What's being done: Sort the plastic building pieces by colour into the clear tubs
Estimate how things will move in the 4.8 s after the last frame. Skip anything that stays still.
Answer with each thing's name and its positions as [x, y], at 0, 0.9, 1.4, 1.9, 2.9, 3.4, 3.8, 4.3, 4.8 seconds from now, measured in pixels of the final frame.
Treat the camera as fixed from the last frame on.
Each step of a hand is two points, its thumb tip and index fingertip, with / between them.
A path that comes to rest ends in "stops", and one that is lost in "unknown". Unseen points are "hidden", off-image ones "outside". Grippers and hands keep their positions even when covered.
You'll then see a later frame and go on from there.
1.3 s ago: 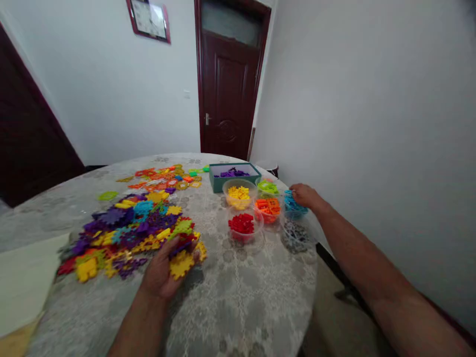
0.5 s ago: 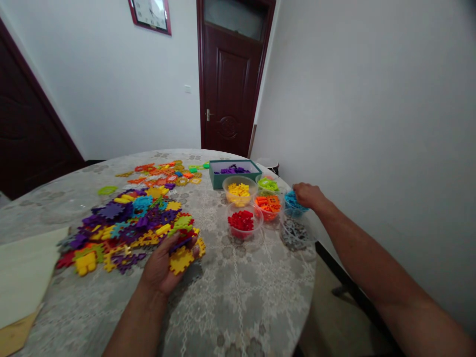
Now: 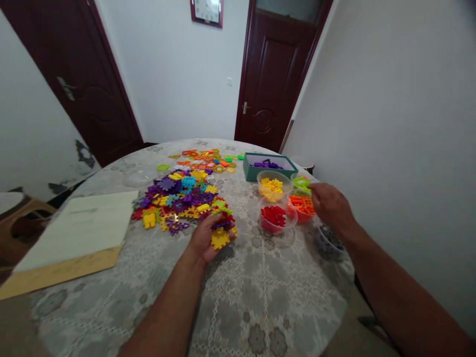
lime green open-frame piece: [219, 206] [233, 211] [249, 202] [293, 184] hidden hidden hidden hidden hidden
red open-frame piece: [225, 217] [232, 219] [233, 216] [228, 212] [232, 216] [252, 208] [281, 205] hidden hidden
purple toothed tile: [223, 225] [234, 235] [232, 234] [228, 231] [230, 234] [231, 234] [224, 226] [223, 228] [266, 202]
yellow solid toothed tile: [220, 239] [226, 251] [224, 248] [223, 244] [224, 247] [224, 248] [221, 241] [222, 243] [219, 239]
left hand: [223, 216]/[225, 214] [241, 225]/[238, 219] [239, 224]/[236, 217] [233, 219]/[230, 213] [236, 221]/[234, 214] [235, 222]/[237, 216] [218, 211]/[228, 214] stops
right hand: [312, 193]/[306, 189] [238, 215]/[236, 218] [254, 205]/[253, 204] [298, 189]/[296, 183] [268, 201]/[264, 199] [260, 203]/[260, 201] [285, 202]/[283, 198] [229, 233]/[221, 229] [272, 201]/[270, 192]

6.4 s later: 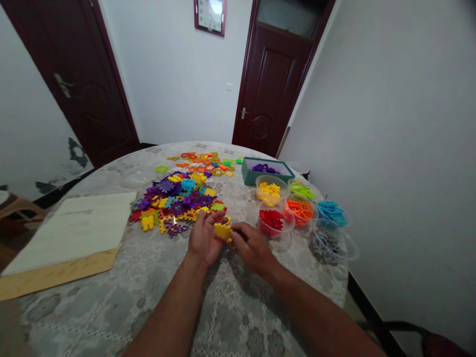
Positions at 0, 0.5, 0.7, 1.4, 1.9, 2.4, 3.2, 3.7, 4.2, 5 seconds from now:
yellow solid toothed tile: [223, 231] [267, 185] [265, 189] hidden hidden hidden hidden hidden hidden hidden
yellow open-frame piece: hidden [225, 237] [225, 237] [225, 237] [225, 237] [225, 237] [225, 237] [225, 237] [233, 249] hidden
grey toothed tile: hidden [223, 255] [223, 255] [222, 249] [229, 253] [225, 245] [234, 248] [235, 246] [199, 225] hidden
lime green solid toothed tile: [217, 206] [217, 206] [217, 206] [221, 225] [224, 239] [222, 235] [229, 238] [230, 235] hidden hidden
left hand: [204, 211]/[222, 213] [186, 212]/[203, 211] [176, 210]/[194, 210] [230, 256]/[208, 227] [231, 255]/[222, 226] [227, 251]/[222, 228] [233, 252]/[236, 227] [236, 248]/[234, 229] [213, 225]/[195, 215] unknown
right hand: [232, 233]/[227, 231] [274, 185]/[271, 181] [269, 187]/[264, 179] [214, 209]/[212, 207] [228, 223]/[220, 224] [230, 225]/[225, 224] [239, 216]/[234, 217] [244, 216]/[234, 220] [230, 253]/[224, 239] [232, 225]/[232, 224]

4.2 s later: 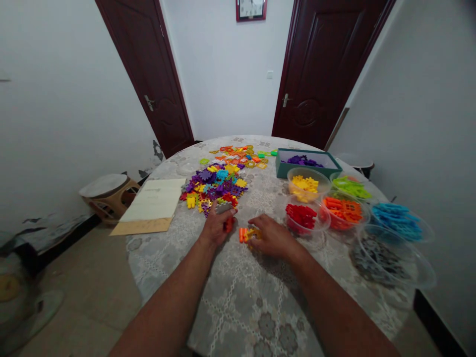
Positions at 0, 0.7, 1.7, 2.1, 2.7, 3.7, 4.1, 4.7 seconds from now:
yellow open-frame piece: [254, 236] hidden [253, 219] stops
grey toothed tile: [224, 208] hidden [226, 199] [229, 201] [233, 202] [241, 211] stops
yellow connector piece: hidden [252, 216] [306, 177] hidden hidden hidden hidden hidden
right hand: [251, 239]/[247, 225] [256, 214]/[256, 213] [312, 178]/[309, 175] [267, 191]/[265, 182] [242, 200]/[243, 196] [251, 196]/[255, 200] [249, 196]/[254, 201] [246, 199]/[250, 202]

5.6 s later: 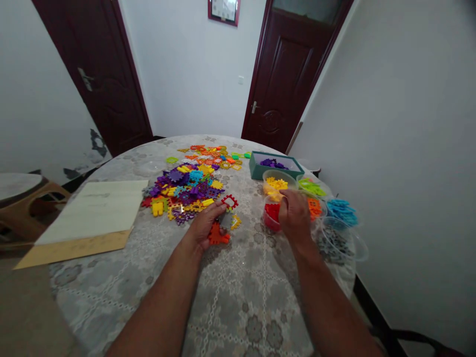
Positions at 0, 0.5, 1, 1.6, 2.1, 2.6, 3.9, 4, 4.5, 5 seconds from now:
grey toothed tile: [226, 220] [233, 228] [229, 220] [237, 218] [320, 208] [330, 222] hidden hidden hidden hidden
lime green solid toothed tile: hidden hidden hidden [230, 219] [229, 214] [232, 213] [242, 212] [241, 212] [270, 193] [308, 181]
red open-frame piece: [229, 202] [245, 208] [278, 207] hidden hidden hidden hidden hidden hidden hidden
left hand: [230, 207]/[226, 208] [239, 214]/[237, 214] [228, 207]/[228, 208] [236, 210]/[233, 208] [230, 208]/[225, 205] [229, 212]/[227, 201] [219, 208]/[218, 204] [218, 207]/[217, 204] [219, 207]/[218, 202] [224, 205]/[222, 203]
right hand: [285, 199]/[278, 193] [252, 211]/[248, 202] [278, 202]/[274, 196] [243, 217]/[240, 207] [327, 204]/[320, 198] [326, 219]/[321, 212] [247, 219]/[249, 216] [247, 219]/[249, 216] [279, 200]/[276, 196] [318, 174]/[314, 171]

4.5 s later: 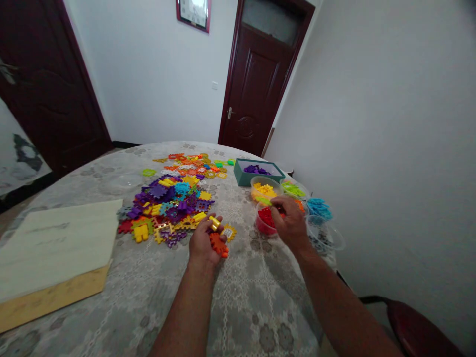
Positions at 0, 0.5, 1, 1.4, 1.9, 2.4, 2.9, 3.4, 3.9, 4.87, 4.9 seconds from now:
lime green solid toothed tile: [265, 201] [291, 185] hidden hidden hidden hidden hidden hidden hidden hidden hidden
orange solid toothed tile: [217, 243] [219, 245] [224, 252] [223, 258] [209, 245] [211, 242] [231, 228] [244, 214] [272, 200] [271, 212] [271, 212]
yellow connector piece: [214, 222] [220, 220] [232, 226] [241, 230] [262, 199] hidden hidden hidden hidden hidden hidden
purple open-frame piece: hidden hidden hidden hidden [208, 228] [206, 229] [219, 238] [210, 234] [212, 227] [218, 223] [219, 223]
left hand: [215, 222]/[212, 216] [221, 219]/[218, 216] [237, 223]/[231, 221] [245, 230]/[238, 229] [211, 215]/[213, 218] [195, 214]/[208, 219] [211, 216]/[221, 219] [207, 223]/[210, 216] [214, 227]/[207, 215] [218, 227]/[215, 216] [219, 227]/[215, 216]
right hand: [274, 207]/[271, 204] [299, 179]/[295, 176] [243, 229]/[238, 219] [243, 237]/[243, 229] [266, 204]/[262, 199] [246, 234]/[242, 224] [239, 233]/[235, 231] [255, 220]/[253, 207] [282, 204]/[279, 193] [281, 208]/[277, 211] [281, 208]/[277, 211]

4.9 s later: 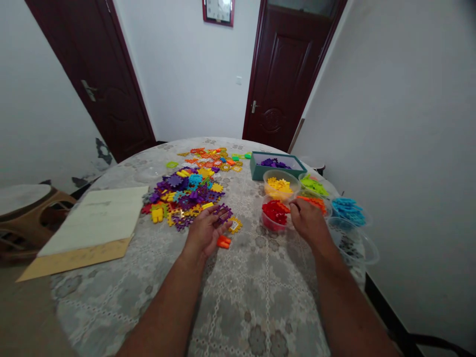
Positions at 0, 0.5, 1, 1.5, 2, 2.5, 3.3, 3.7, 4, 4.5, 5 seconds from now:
yellow open-frame piece: [234, 226] [234, 226] [234, 226] [234, 226] [234, 226] [234, 226] [230, 232] [228, 229] [230, 230] [280, 180] hidden
purple open-frame piece: [222, 213] [234, 212] [243, 225] [260, 207] [276, 168] hidden hidden hidden hidden hidden hidden
left hand: [221, 217]/[219, 207] [230, 215]/[227, 209] [239, 220]/[239, 216] [231, 214]/[227, 211] [221, 209]/[219, 210] [216, 211]/[216, 209] [234, 239]/[232, 222] [233, 235]/[230, 220] [237, 239]/[234, 220] [231, 231]/[233, 222] [225, 216]/[227, 215]
right hand: [293, 205]/[289, 207] [273, 209]/[267, 204] [244, 233]/[241, 217] [261, 216]/[262, 201] [275, 172]/[275, 168] [244, 214]/[237, 211] [242, 239]/[232, 229] [244, 235]/[235, 220] [244, 241]/[230, 233] [289, 194]/[279, 180] [232, 243]/[223, 234]

